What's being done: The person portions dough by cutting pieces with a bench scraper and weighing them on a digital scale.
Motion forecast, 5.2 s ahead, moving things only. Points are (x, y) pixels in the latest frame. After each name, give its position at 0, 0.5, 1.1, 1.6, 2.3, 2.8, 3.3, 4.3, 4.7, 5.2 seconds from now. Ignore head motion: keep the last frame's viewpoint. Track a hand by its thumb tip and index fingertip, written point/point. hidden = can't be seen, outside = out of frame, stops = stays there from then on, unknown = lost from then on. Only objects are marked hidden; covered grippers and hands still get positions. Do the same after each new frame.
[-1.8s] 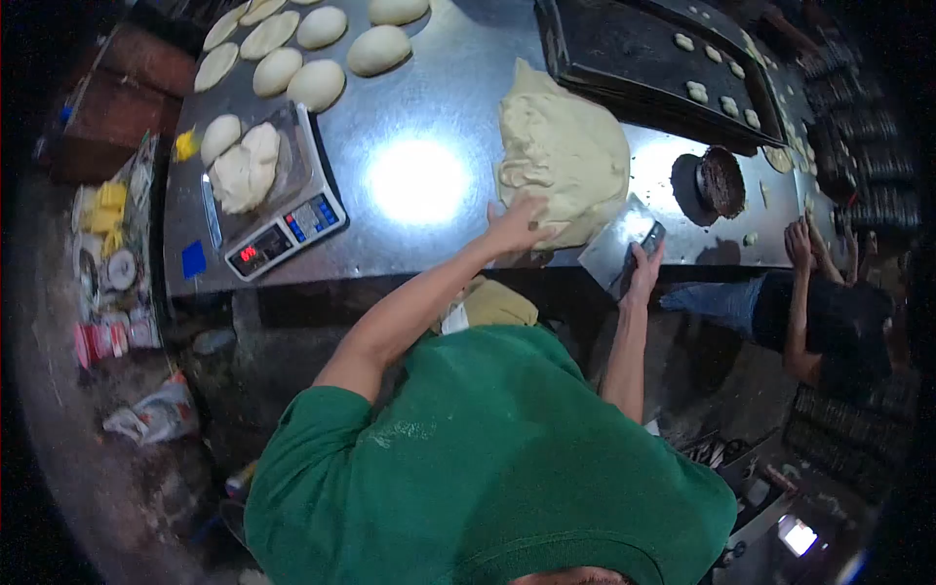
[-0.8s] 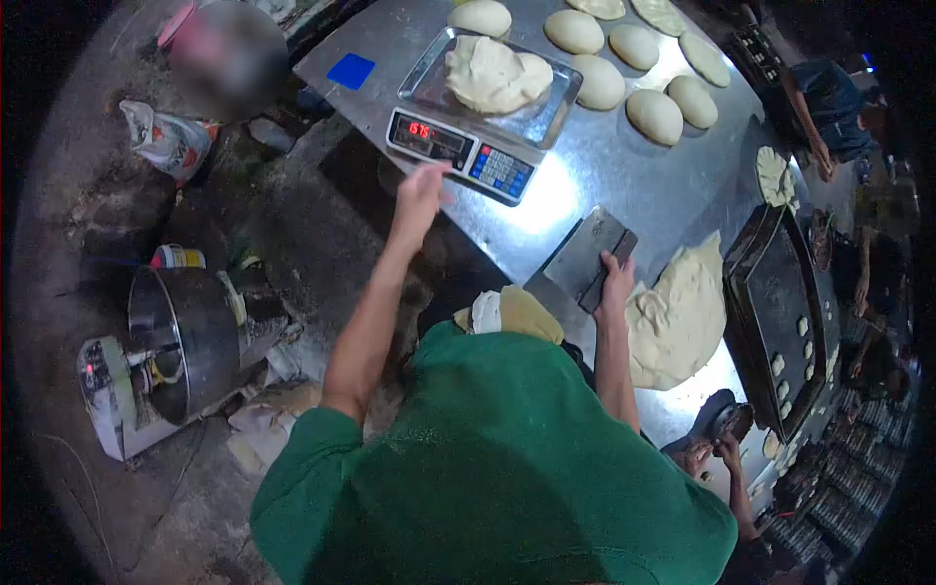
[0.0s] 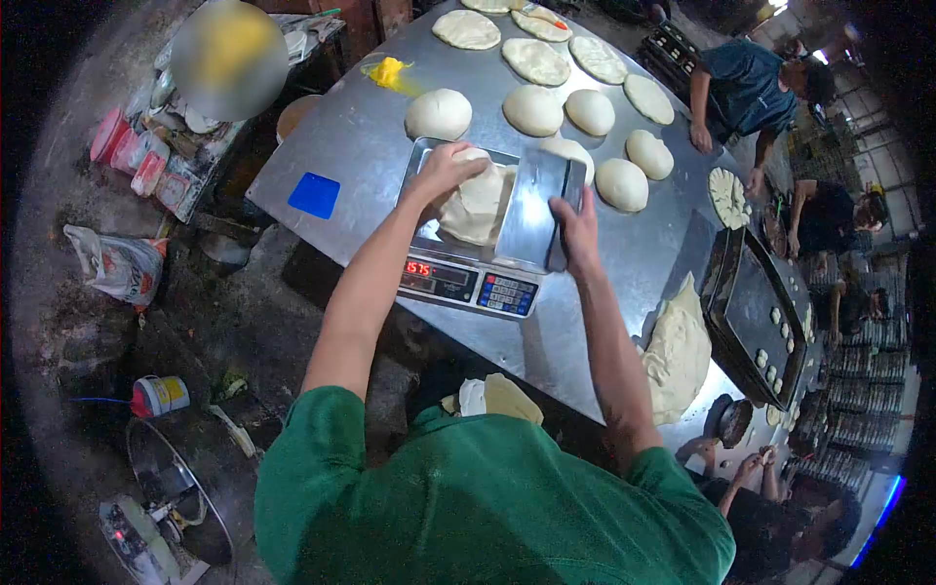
metal bench scraper: (540, 211) (504, 208) (640, 375) (669, 435) (628, 362) (579, 333) (477, 244) (663, 435) (672, 392) (649, 371)
large dough portion: (474, 202) (456, 211) (523, 226) (523, 226) (523, 226) (489, 202) stops
small dough piece: hidden (497, 140) (679, 359) hidden hidden hidden hidden hidden hidden hidden
left hand: (487, 166)/(477, 155) (514, 146)/(505, 138) (698, 277)/(752, 282) (632, 409)/(631, 412) (497, 363)/(506, 363) (471, 230)/(449, 207) (448, 216)/(439, 206) (639, 403)/(637, 401) (519, 394)/(519, 389) (483, 367)/(481, 358)
right hand: (553, 202)/(571, 179) (492, 188)/(503, 151) (651, 372)/(663, 347) (679, 437)/(688, 425) (640, 361)/(651, 337) (595, 331)/(623, 307) (481, 235)/(510, 186) (675, 439)/(688, 439) (684, 394)/(697, 383) (661, 370)/(676, 359)

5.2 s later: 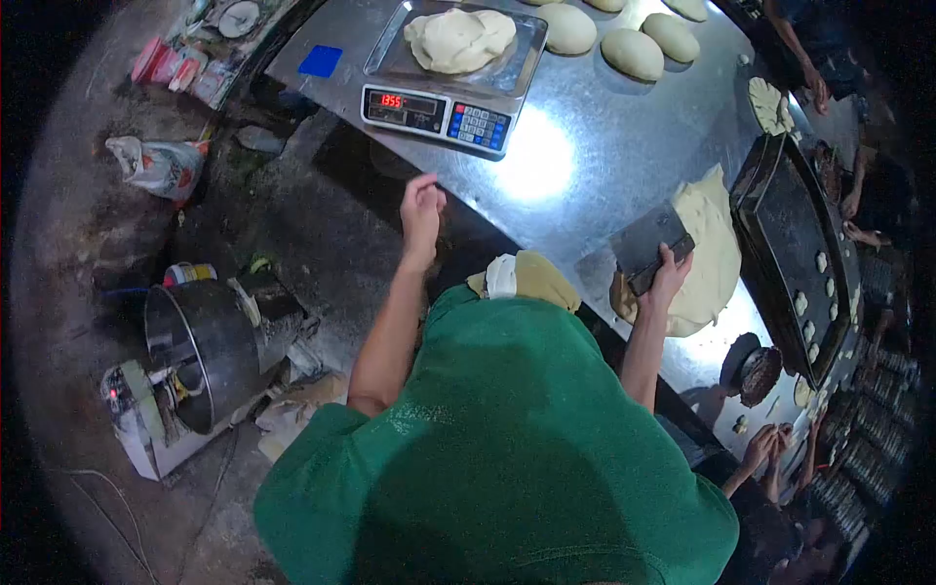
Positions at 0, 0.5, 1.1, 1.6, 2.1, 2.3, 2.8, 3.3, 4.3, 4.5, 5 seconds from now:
metal bench scraper: (651, 247) (572, 176) (470, 36) (570, 165) (665, 373) (666, 341) (702, 323) (649, 217) (428, 59) (441, 117) (664, 299)
small dough piece: hidden hidden (431, 34) outside hidden hidden hidden hidden hidden hidden hidden
left hand: (434, 186)/(436, 180) (457, 63)/(439, 35) (434, 40)/(436, 30) outside (643, 314)/(641, 315) (584, 251)/(584, 253) (411, 315)/(404, 313) (608, 258)/(602, 249) (401, 40)/(401, 37) (362, 43)/(354, 29) (607, 210)/(611, 161)
right hand: (663, 245)/(688, 244) (589, 170)/(622, 162) (468, 30)/(517, 7) (577, 164)/(612, 142) (676, 381)/(693, 394) (679, 347)/(701, 355) (715, 323)/(747, 316) (654, 209)/(693, 199) (432, 50)/(460, 16) (447, 111)/(465, 65) (676, 301)/(705, 306)

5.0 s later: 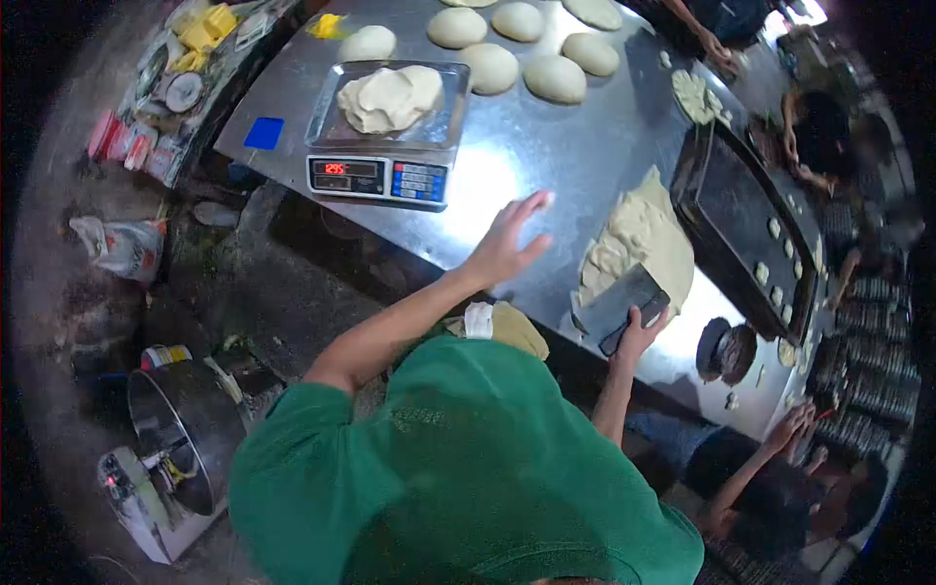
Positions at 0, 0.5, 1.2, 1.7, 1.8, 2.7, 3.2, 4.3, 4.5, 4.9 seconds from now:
metal bench scraper: (623, 307) (646, 339) (618, 266) (515, 202) (496, 177) (559, 228) (639, 351) (628, 254) (589, 230) (425, 98)
left hand: (547, 240)/(543, 194) (598, 297)/(617, 272) (446, 241)/(445, 242) (408, 121)/(398, 102) (407, 119)/(399, 101) (446, 61)/(439, 2) (577, 322)/(582, 311) (369, 142)/(374, 149) (373, 102)/(362, 89) (368, 99)/(364, 94)
right hand: (635, 307)/(664, 304) (656, 339)/(680, 336) (630, 264)/(660, 256) (537, 198)/(576, 184) (515, 175)/(555, 157) (571, 230)/(612, 210) (647, 354)/(673, 356) (643, 258)/(671, 261) (604, 236)/(637, 233) (447, 98)/(480, 69)

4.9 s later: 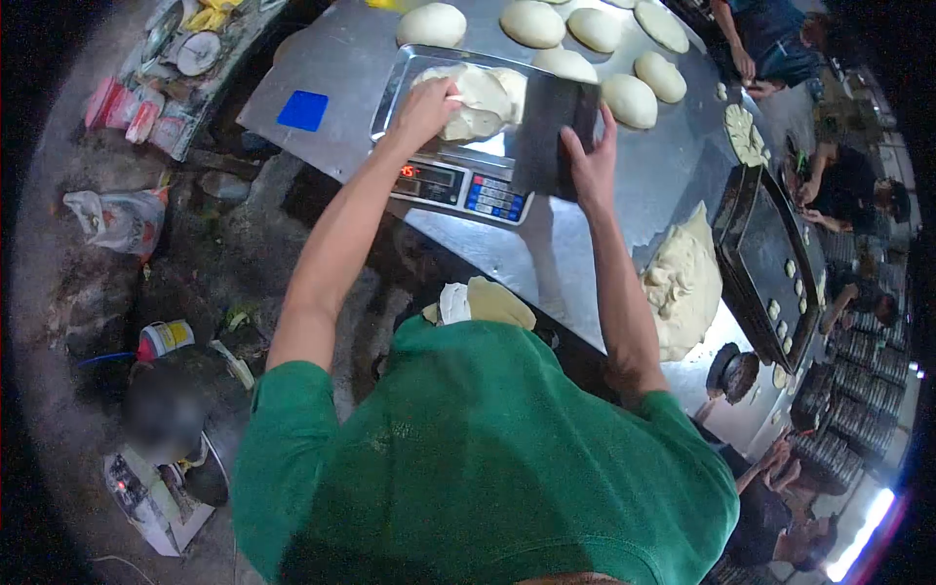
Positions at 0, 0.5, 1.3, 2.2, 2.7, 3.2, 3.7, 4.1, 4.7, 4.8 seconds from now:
metal bench scraper: (557, 136) (495, 218) (666, 381) (672, 311) (674, 307) (666, 308) (678, 256) (534, 91) (659, 307) (663, 323)
small dough piece: hidden hidden hidden hidden hidden hidden hidden (506, 63) (693, 154) (759, 204)
left hand: (460, 102)/(454, 94) (356, 108)/(360, 84) (665, 333)/(688, 308) (510, 285)/(508, 275) (446, 171)/(450, 162) (474, 103)/(479, 94) (514, 80)/(509, 69) (512, 66)/(509, 58) (690, 129)/(677, 67) (753, 201)/(752, 123)
right hand: (566, 131)/(600, 105) (498, 218)/(511, 170) (672, 381)/(692, 381) (683, 316)/(706, 315) (658, 255)/(673, 247) (672, 304)/(682, 316) (700, 263)/(699, 267) (560, 68)/(576, 59) (682, 313)/(684, 311) (686, 333)/(687, 331)

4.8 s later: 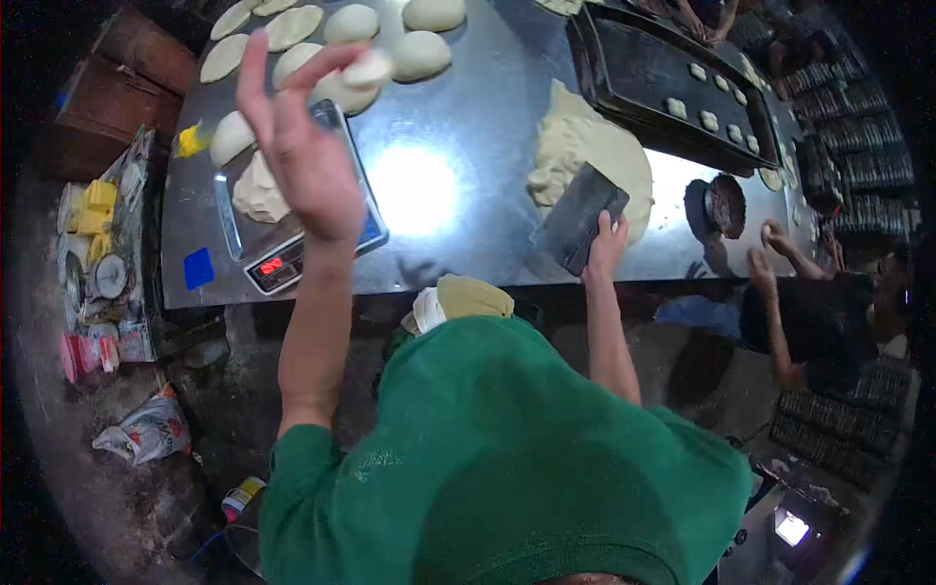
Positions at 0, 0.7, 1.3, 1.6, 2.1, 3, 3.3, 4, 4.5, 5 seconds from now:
metal bench scraper: (579, 218) (612, 237) (592, 190) stops
large dough portion: (265, 187) (265, 187) (265, 187) (265, 187) (267, 172) (412, 172) (467, 261) (498, 229) (434, 249) (404, 222)
left hand: (298, 100)/(279, 39) (509, 282)/(505, 272) (353, 282)/(352, 271) (267, 240)/(261, 230) (280, 238)/(274, 226) (369, 190)/(363, 168) (417, 243)/(459, 217) (421, 285)/(444, 240) (366, 235)/(415, 217) (253, 214)/(329, 233)
right hand: (606, 211)/(613, 207) (639, 231)/(639, 224) (485, 157)/(480, 149) (295, 230)/(279, 218) (262, 202)/(253, 193) (391, 117)/(366, 118) (512, 252)/(489, 248) (525, 168)/(495, 191) (454, 208)/(431, 227) (423, 147)/(390, 160)

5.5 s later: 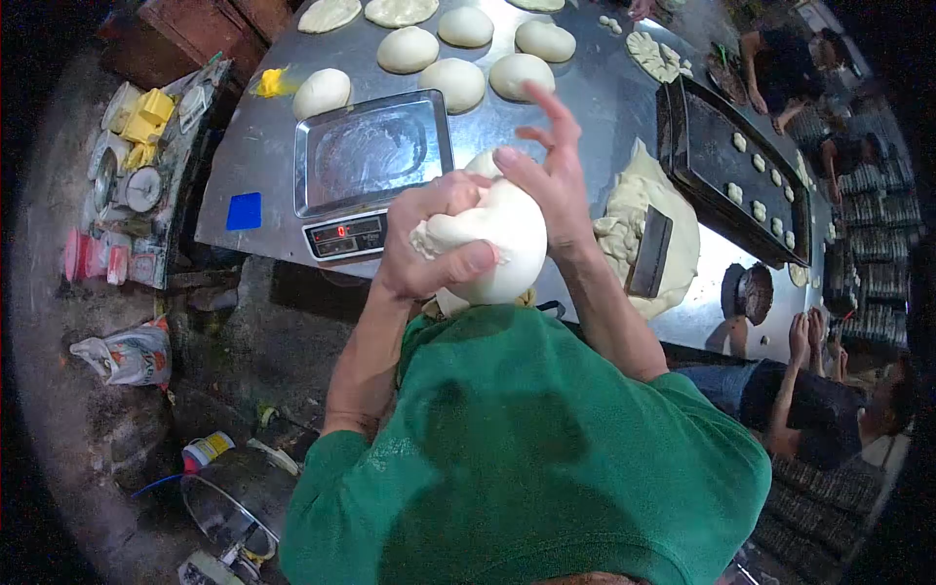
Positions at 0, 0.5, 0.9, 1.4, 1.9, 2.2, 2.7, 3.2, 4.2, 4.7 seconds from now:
large dough portion: (490, 234) (510, 200) (559, 198) (566, 217) (596, 89) stops
left hand: (478, 252)/(468, 232) (510, 148)/(495, 30) (598, 135)/(582, 95) (577, 34)/(607, 42) (483, 146)/(497, 150) (487, 167)/(498, 163) (579, 239)/(590, 226) (671, 303)/(683, 292) (724, 255)/(724, 171) (709, 351)/(687, 235)
right hand: (502, 149)/(520, 102) (513, 200)/(498, 127) (601, 109)/(603, 60) (616, 124)/(571, 118) (537, 165)/(529, 162) (484, 235)/(476, 226) (515, 224)/(505, 186) (611, 240)/(596, 193) (650, 277)/(655, 221) (773, 199)/(726, 119)

